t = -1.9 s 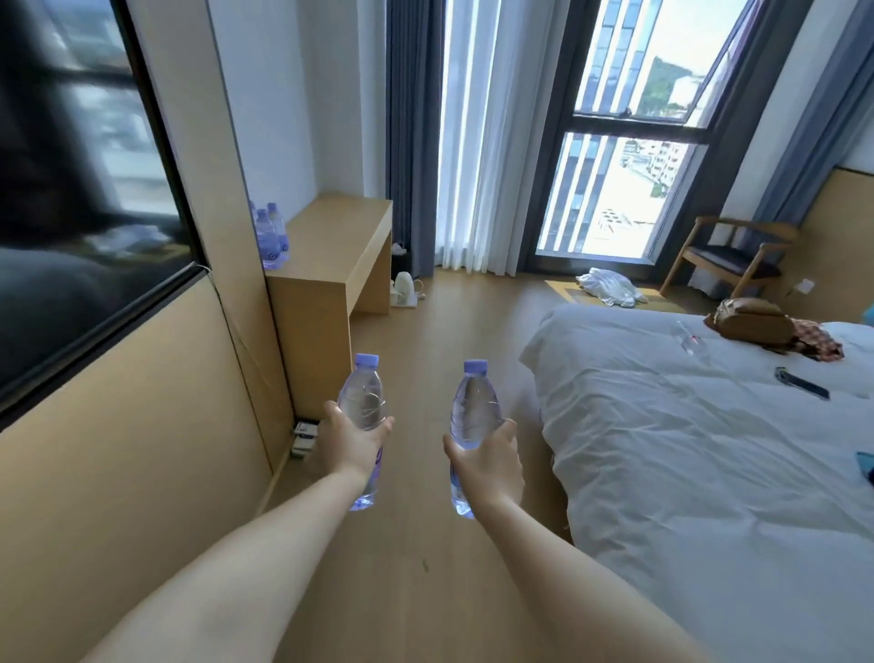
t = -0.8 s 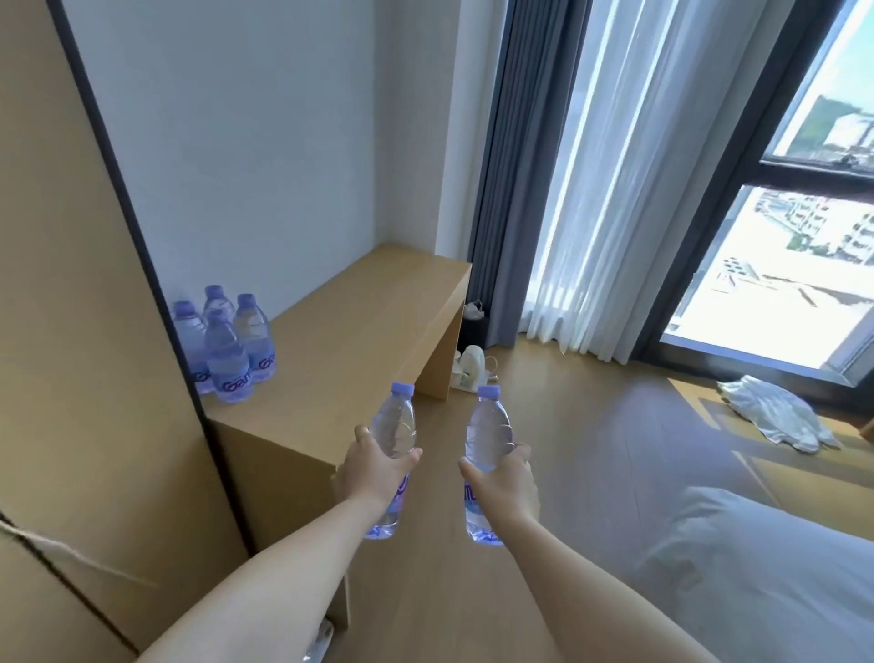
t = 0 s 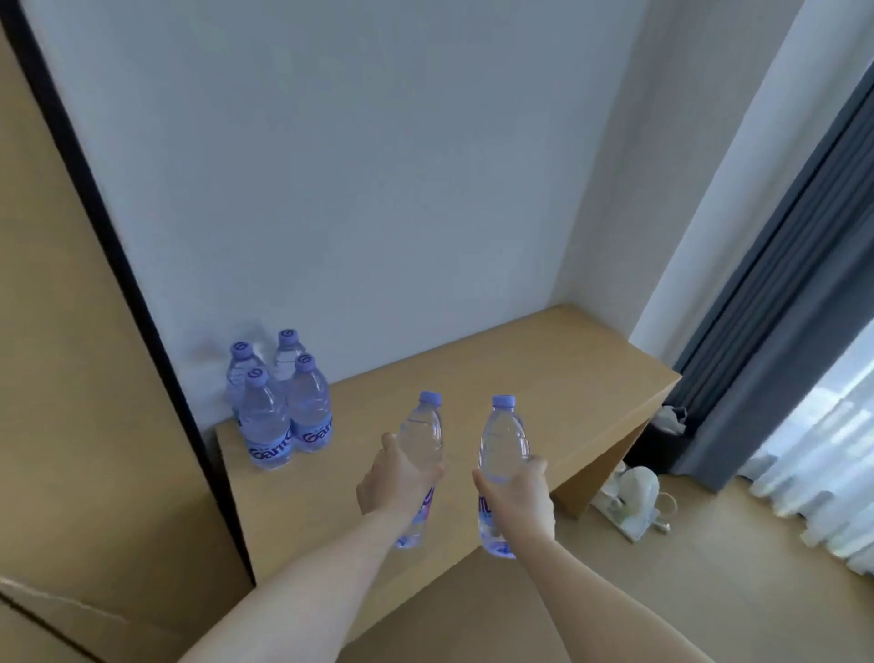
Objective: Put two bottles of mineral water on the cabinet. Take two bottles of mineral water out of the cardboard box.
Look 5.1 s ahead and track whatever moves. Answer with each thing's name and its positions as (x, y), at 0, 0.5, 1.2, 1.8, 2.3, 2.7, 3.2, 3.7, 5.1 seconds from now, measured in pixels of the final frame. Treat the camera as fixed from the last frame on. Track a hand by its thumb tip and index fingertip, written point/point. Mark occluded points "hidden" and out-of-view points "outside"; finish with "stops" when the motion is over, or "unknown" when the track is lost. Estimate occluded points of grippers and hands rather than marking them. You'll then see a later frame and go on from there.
clear water bottle with purple cap: (418, 465) (317, 444) (290, 444) (287, 444) (286, 444) (288, 447) (288, 447) hidden hidden
clear water bottle with purple cap: (503, 472) (380, 431) (339, 428) (329, 428) (329, 428) (332, 430) (332, 430) hidden hidden
left hand: (443, 456)/(397, 448) (343, 425)/(303, 429) (313, 447)/(289, 421) (304, 448)/(291, 427) (303, 449)/(296, 438) (283, 481)/(264, 471) outside unknown
right hand: (480, 472)/(515, 472) (358, 437)/(385, 421) (332, 443)/(337, 424) (322, 439)/(335, 427) (322, 448)/(334, 433) (344, 473)/(348, 466) (235, 635)/(244, 627) outside unknown

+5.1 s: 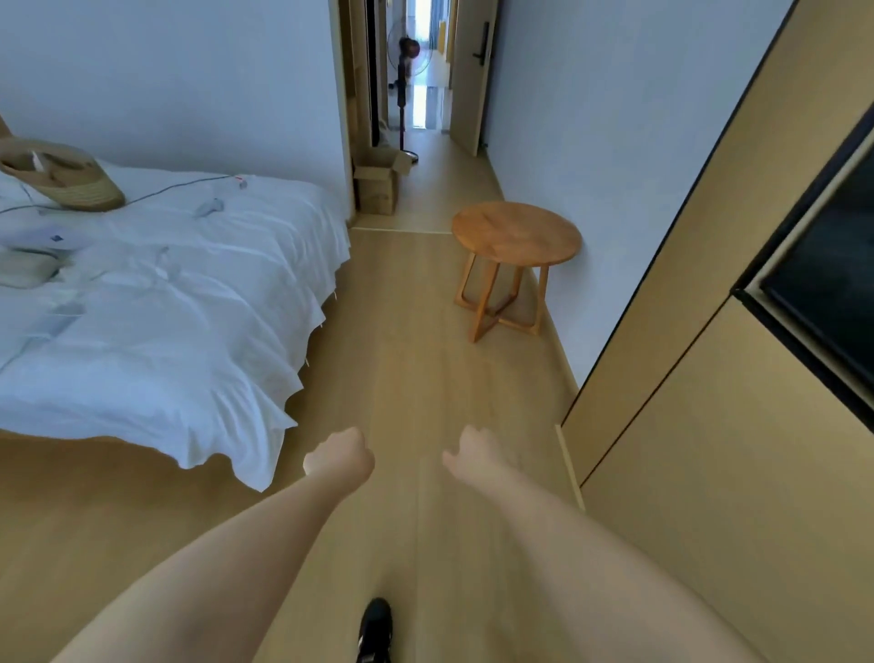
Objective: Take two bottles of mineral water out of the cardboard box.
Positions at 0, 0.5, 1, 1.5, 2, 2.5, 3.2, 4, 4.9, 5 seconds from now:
left hand: (352, 448)/(355, 458) (378, 296)/(380, 301) (397, 208)/(399, 213) (389, 158)/(388, 162) (399, 135)/(400, 139) (400, 114)/(400, 117) (404, 97)/(402, 101) (401, 91)/(400, 95) (376, 106)/(377, 110) (377, 111)/(377, 115)
right hand: (443, 451)/(466, 447) (427, 299)/(440, 308) (435, 205)/(445, 212) (422, 155)/(430, 161) (427, 135)/(434, 141) (423, 111)/(429, 116) (420, 94)/(426, 99) (413, 91)/(416, 96) (384, 107)/(384, 109) (386, 112)/(384, 115)

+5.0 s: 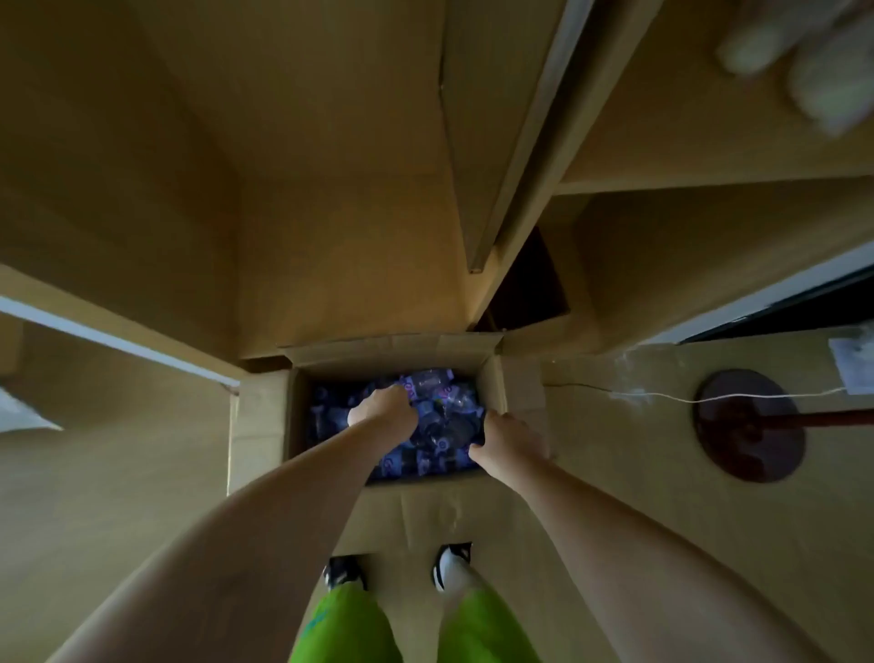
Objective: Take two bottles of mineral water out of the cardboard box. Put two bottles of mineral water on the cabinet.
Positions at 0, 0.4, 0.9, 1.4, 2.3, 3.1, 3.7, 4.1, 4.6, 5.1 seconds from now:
clear water bottle with purple cap: hidden (453, 429) (453, 429) (458, 422) (389, 429) (372, 414) (368, 423) (347, 440) (200, 548) outside
clear water bottle with purple cap: (426, 381) (426, 381) (426, 381) (426, 381) (426, 381) (410, 387) (423, 402) (401, 427) (294, 476) outside
left hand: (401, 405)/(400, 406) (407, 435)/(405, 439) (417, 449)/(415, 449) (420, 457)/(415, 450) (393, 412)/(394, 422) (384, 405)/(364, 413) (381, 419)/(362, 420) (366, 435)/(343, 435) (221, 522)/(189, 554) outside
right hand: (471, 440)/(487, 426) (452, 452)/(460, 440) (456, 460)/(436, 434) (448, 430)/(447, 418) (381, 454)/(393, 437) (404, 377)/(402, 390) (411, 396)/(423, 405) (392, 431)/(415, 421) (290, 481)/(313, 448) outside

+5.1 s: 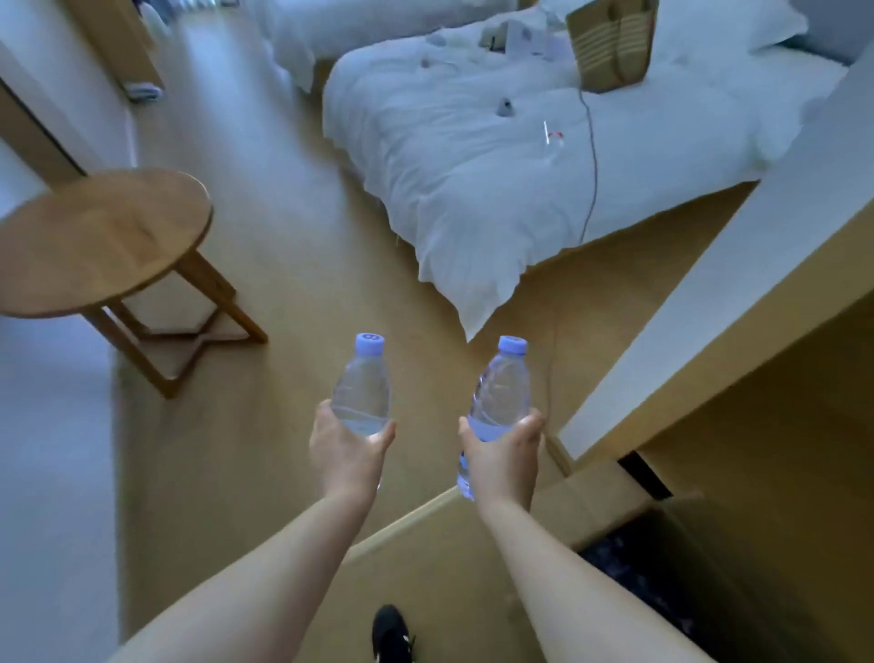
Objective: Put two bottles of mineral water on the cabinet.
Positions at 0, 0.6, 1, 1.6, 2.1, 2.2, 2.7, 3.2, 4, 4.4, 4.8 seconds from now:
clear water bottle with purple cap: (362, 407) (150, 266) (138, 165) (120, 58) (145, 5) outside outside outside outside outside outside
clear water bottle with purple cap: (494, 416) (281, 244) (222, 133) (172, 30) outside outside outside outside outside outside outside
left hand: (391, 417)/(350, 406) (178, 256)/(134, 271) (160, 155)/(122, 174) (138, 53)/(100, 65) outside/(134, 14) outside/(133, 1) outside outside outside outside outside
right hand: (463, 414)/(511, 411) (261, 252)/(306, 242) (204, 147)/(248, 135) (159, 42)/(197, 35) outside outside outside outside outside outside outside

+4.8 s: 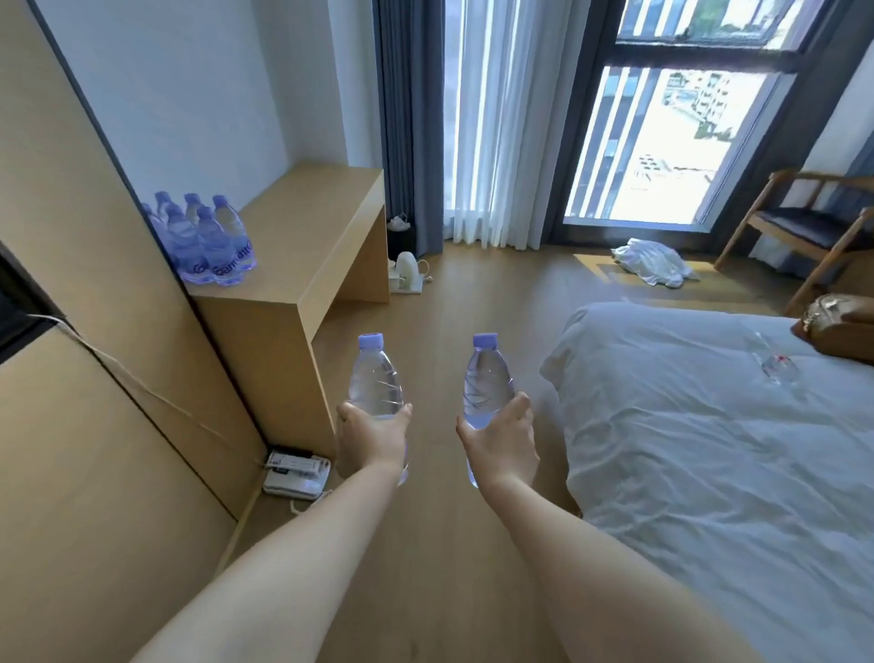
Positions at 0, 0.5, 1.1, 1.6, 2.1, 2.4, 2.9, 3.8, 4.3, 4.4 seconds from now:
clear water bottle with purple cap: (376, 406) (349, 300) (308, 234) (275, 215) (238, 218) (222, 215) (205, 220) (197, 223) stops
clear water bottle with purple cap: (488, 407) (419, 288) (354, 221) (300, 202) (258, 205) (239, 202) (222, 203) (208, 208) stops
left hand: (407, 401)/(363, 413) (368, 289)/(337, 303) (322, 223)/(300, 238) (286, 207)/(268, 216) (249, 209)/(238, 218) (233, 210)/(222, 212) (215, 218)/(206, 218) (210, 221)/(197, 227) (201, 212)/(185, 219) (201, 213)/(183, 218)
right hand: (465, 413)/(516, 397) (402, 288)/(436, 278) (343, 224)/(360, 221) (298, 205)/(301, 202) (256, 209)/(258, 206) (241, 204)/(237, 208) (230, 206)/(218, 203) (213, 210)/(203, 206) stops

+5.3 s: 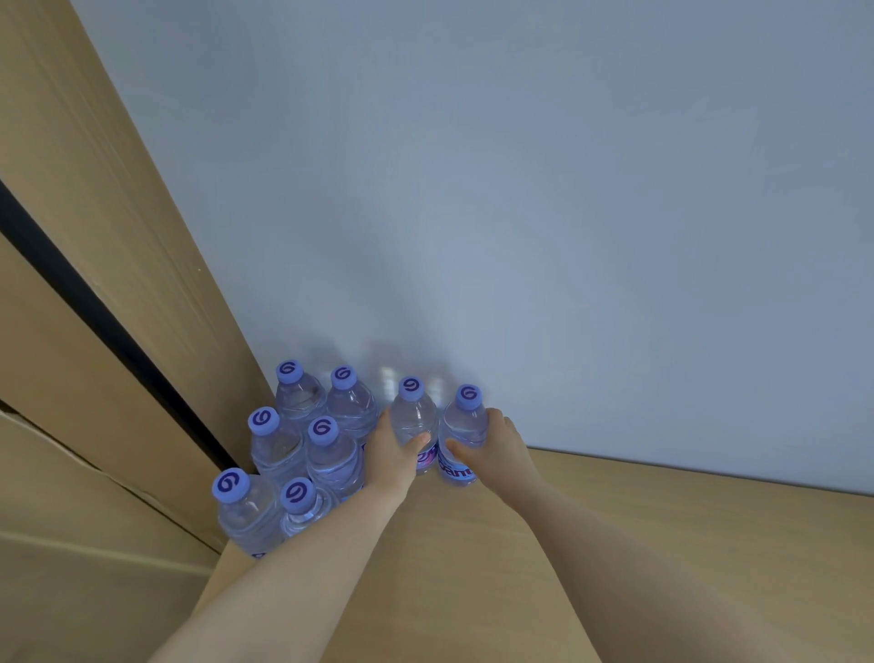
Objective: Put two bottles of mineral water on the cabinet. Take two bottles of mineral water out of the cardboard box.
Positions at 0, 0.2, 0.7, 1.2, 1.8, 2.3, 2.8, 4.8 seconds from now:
left hand: (425, 431)/(410, 407) (425, 431)/(413, 409) (417, 530)/(424, 514) outside outside outside outside outside
right hand: (451, 440)/(472, 425) (448, 441)/(474, 422) (443, 545)/(454, 542) outside/(254, 662) outside outside outside outside

